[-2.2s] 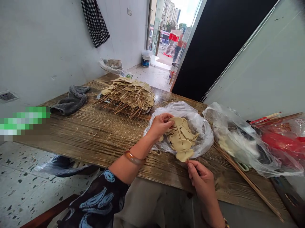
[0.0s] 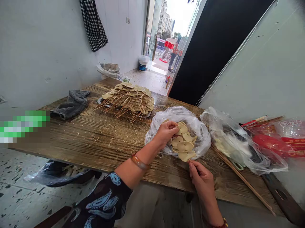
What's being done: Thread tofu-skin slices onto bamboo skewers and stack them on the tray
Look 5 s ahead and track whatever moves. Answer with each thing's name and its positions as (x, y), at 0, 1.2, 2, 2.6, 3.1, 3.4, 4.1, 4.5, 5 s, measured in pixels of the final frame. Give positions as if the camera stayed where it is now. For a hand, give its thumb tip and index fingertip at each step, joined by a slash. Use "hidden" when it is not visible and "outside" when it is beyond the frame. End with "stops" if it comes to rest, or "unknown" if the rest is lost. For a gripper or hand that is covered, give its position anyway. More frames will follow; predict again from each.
bamboo skewer with tofu-skin slices: (185, 148) (187, 147) (187, 146) (189, 148) (201, 148) (200, 148) (198, 148) (198, 148) (201, 148)
tofu-skin slice: (181, 129) (186, 135) (187, 135) (191, 138) (201, 137) (200, 137) (198, 138) (198, 137) (201, 137)
left hand: (182, 129)/(179, 128) (190, 136)/(190, 138) (191, 135)/(192, 138) (194, 138)/(194, 139) (179, 136)/(177, 137) (176, 140)/(175, 140) (177, 142)/(177, 141) (180, 134)/(180, 132) (186, 138)/(183, 138)
right hand: (190, 164)/(185, 163) (192, 163)/(187, 162) (191, 162)/(185, 161) (193, 161)/(188, 162) (202, 161)/(197, 158) (201, 160)/(196, 158) (200, 161)/(195, 159) (200, 161)/(195, 159) (203, 161)/(197, 158)

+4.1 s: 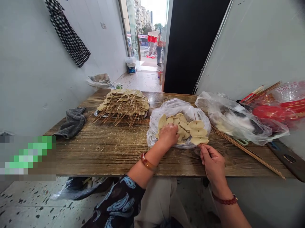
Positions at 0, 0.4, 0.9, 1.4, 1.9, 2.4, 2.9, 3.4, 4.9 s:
bamboo skewer with tofu-skin slices: (198, 135) (198, 135) (201, 134) (200, 134) (197, 136) (200, 141) (193, 146) stops
tofu-skin slice: (196, 125) (196, 125) (199, 124) (198, 124) (194, 126) (196, 132) (187, 137) stops
left hand: (178, 135)/(177, 133) (178, 126)/(177, 125) (184, 128)/(182, 129) (177, 130)/(176, 129) (178, 121)/(174, 119) (175, 119)/(172, 118) (176, 120)/(174, 119) (177, 121)/(175, 119) (178, 122)/(177, 121)
right hand: (202, 147)/(198, 145) (202, 147)/(198, 146) (204, 146)/(200, 145) (204, 146)/(199, 145) (201, 148)/(197, 147) (206, 154)/(202, 154) (202, 157)/(198, 159) (200, 157)/(196, 158) (200, 158)/(196, 159)

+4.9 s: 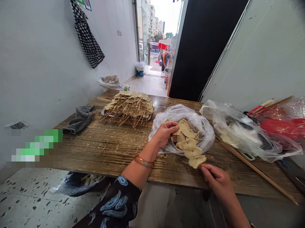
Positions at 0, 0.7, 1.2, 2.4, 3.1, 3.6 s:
bamboo skewer with tofu-skin slices: (193, 155) (194, 153) (193, 152) (193, 149) (190, 147) (190, 146)
tofu-skin slice: (189, 144) (190, 144) (189, 143) (189, 140) (188, 138) (187, 139)
tofu-skin slice: (178, 129) (181, 128) (181, 130) (185, 130) stops
left hand: (181, 128)/(180, 126) (183, 129)/(182, 127) (183, 130)/(183, 129) (188, 134)/(189, 132) (187, 130)/(189, 132) (187, 130)/(188, 131)
right hand: (202, 168)/(197, 169) (202, 167)/(197, 168) (200, 165)/(196, 167) (200, 162)/(196, 164) (199, 160)/(193, 163) (198, 161)/(192, 161)

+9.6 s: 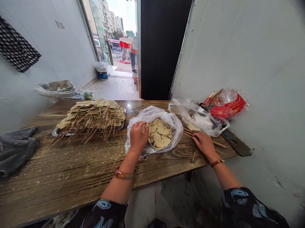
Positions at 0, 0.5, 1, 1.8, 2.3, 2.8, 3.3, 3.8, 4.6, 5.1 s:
bare bamboo skewer: hidden (205, 143) (197, 139) (178, 159) (177, 159) (172, 155) stops
tofu-skin slice: hidden hidden hidden hidden hidden (153, 133) (158, 133) (157, 133) (159, 135) (160, 136)
left hand: (147, 127)/(147, 124) (147, 127)/(147, 124) (149, 126)/(149, 123) (148, 133)/(148, 132) (146, 133)/(147, 132) (154, 131)/(152, 131) (159, 136)/(157, 133) (159, 137)/(159, 132) (160, 137)/(159, 136) (163, 140)/(162, 138)
right hand: (194, 137)/(193, 136) (197, 138)/(196, 139) (186, 137)/(182, 135) (174, 146)/(171, 145) (173, 147)/(170, 146) (168, 151)/(164, 150) (168, 152)/(163, 147) stops

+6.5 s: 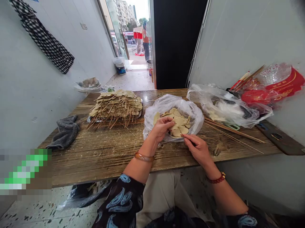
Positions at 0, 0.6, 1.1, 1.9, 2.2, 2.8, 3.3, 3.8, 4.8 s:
bare bamboo skewer: (188, 142) (188, 141) (189, 141) (189, 141) (189, 143) (192, 145) (193, 150) (218, 149) (209, 165)
left hand: (177, 123)/(174, 123) (178, 124)/(175, 123) (181, 126)/(178, 125) (179, 122)/(177, 126) (179, 122)/(177, 126) (182, 127)/(180, 124) (180, 126)/(177, 123) (177, 121)/(174, 119) (177, 122)/(174, 120)
right hand: (185, 139)/(180, 136) (186, 139)/(181, 135) (186, 139)/(183, 138) (186, 139)/(182, 139) (187, 139)/(183, 139) (188, 139)/(184, 139) (188, 142)/(184, 142) (234, 131)/(232, 135) (207, 136)/(205, 134)

